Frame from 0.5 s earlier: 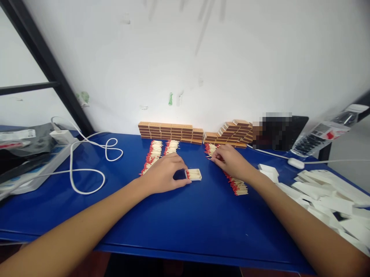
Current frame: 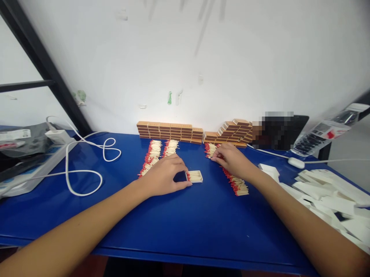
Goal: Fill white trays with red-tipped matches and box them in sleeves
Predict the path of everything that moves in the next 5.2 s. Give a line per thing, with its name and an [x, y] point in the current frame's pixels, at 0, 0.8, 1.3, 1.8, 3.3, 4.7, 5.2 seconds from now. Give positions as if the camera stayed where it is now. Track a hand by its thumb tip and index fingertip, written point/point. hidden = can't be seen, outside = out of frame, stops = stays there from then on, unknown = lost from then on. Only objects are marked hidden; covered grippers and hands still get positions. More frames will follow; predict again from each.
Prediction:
red-tipped match: hidden [211, 162] [210, 165] [193, 174] hidden hidden hidden
right hand: [212, 156]/[217, 160] [213, 157]/[214, 161] [207, 163]/[212, 167] [195, 175]/[196, 177] [217, 156]/[217, 159] [215, 165]/[219, 170] [208, 163]/[214, 167]

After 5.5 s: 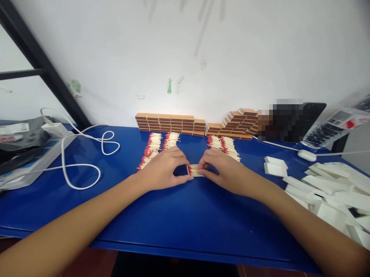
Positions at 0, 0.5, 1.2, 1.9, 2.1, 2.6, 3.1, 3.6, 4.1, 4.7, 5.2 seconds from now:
red-tipped match: [212, 153] [212, 153] [210, 155] [207, 162] [207, 162] [206, 167] [204, 162] [197, 168] hidden hidden hidden
right hand: [200, 170]/[202, 172] [218, 150]/[218, 153] [213, 155]/[217, 159] [212, 162]/[217, 166] [211, 159]/[213, 160] [208, 169]/[212, 169] [205, 162]/[209, 165] [200, 170]/[203, 172] [196, 170]/[199, 173] [197, 169]/[197, 173] [240, 131]/[243, 136]

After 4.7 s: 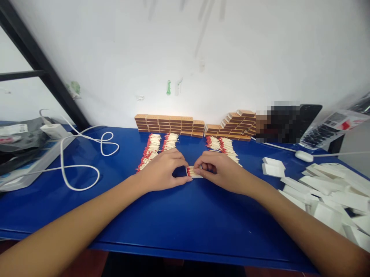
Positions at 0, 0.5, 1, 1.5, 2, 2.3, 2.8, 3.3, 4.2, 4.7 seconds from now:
white tray filled with matches: [194, 172] [195, 172] [194, 171] [194, 172] [186, 157] [184, 150] [186, 152] stops
orange-brown matchbox sleeve: hidden hidden hidden hidden [216, 139] [207, 163] [204, 163] [204, 163] [204, 161] [204, 155]
left hand: [192, 178]/[189, 170] [191, 179]/[190, 169] [191, 179]/[188, 171] [190, 179]/[188, 171] [182, 163]/[180, 158] [180, 157]/[176, 152] [182, 158]/[178, 153] stops
right hand: [196, 169]/[196, 173] [239, 131]/[242, 136] [212, 130]/[215, 125] [216, 124]/[214, 124] [211, 141]/[218, 140] [209, 173]/[209, 159] [200, 153]/[200, 155] [196, 153]/[195, 152] [199, 161]/[199, 152] [199, 161]/[199, 152]

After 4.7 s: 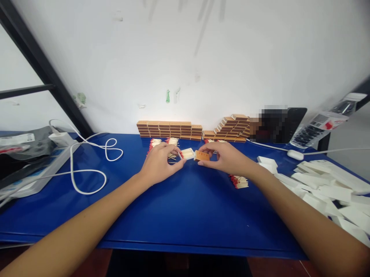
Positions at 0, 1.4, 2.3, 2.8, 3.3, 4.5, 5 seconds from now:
orange-brown matchbox sleeve: [203, 156] [189, 167] [196, 124] stops
white matchbox tray: [267, 162] [267, 162] [267, 162] [266, 160] [265, 160] [195, 171] [195, 171]
left hand: [184, 159]/[180, 155] [190, 182]/[180, 165] [185, 163]/[185, 162] [185, 162]/[186, 161] [185, 164]/[187, 162] unknown
right hand: [198, 162]/[198, 155] [190, 174]/[181, 166] [198, 126]/[195, 121] [215, 121]/[216, 123] [266, 159]/[263, 157] [216, 151]/[214, 152] [209, 150]/[212, 153]

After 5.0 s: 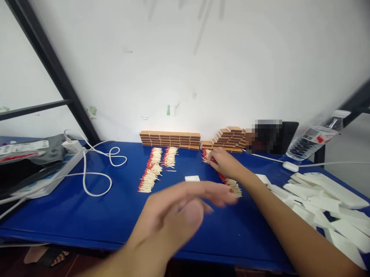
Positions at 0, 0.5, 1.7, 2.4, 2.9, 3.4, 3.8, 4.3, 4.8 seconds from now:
red-tipped match: hidden [206, 163] [190, 173] [195, 171] hidden hidden hidden hidden hidden
red-tipped match: hidden hidden hidden hidden [205, 165] [203, 166] [188, 174] [189, 174] [191, 180]
right hand: [207, 161]/[210, 164] [209, 163]/[210, 166] [194, 173]/[195, 175] [199, 171]/[198, 171] [208, 164]/[210, 167] [206, 164]/[207, 168] [193, 171]/[193, 175] [192, 172]/[192, 176] [211, 157]/[213, 161]

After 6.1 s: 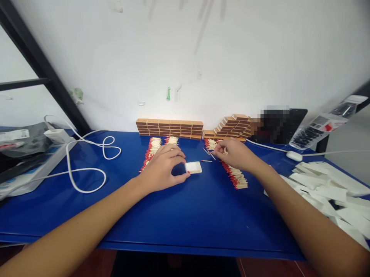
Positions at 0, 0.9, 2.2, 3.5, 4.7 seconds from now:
white matchbox tray: [194, 168] [193, 168] [194, 170] [193, 168] [176, 141]
red-tipped match: [208, 153] [208, 153] [208, 153] [197, 159] hidden
left hand: [189, 173]/[187, 167] [188, 172]/[188, 166] [190, 176]/[188, 169] [189, 174]/[187, 168] [172, 146]/[168, 142]
right hand: [213, 151]/[217, 156] [208, 161]/[211, 165] [203, 148]/[210, 154] [200, 158]/[201, 163] [175, 163]/[177, 164]

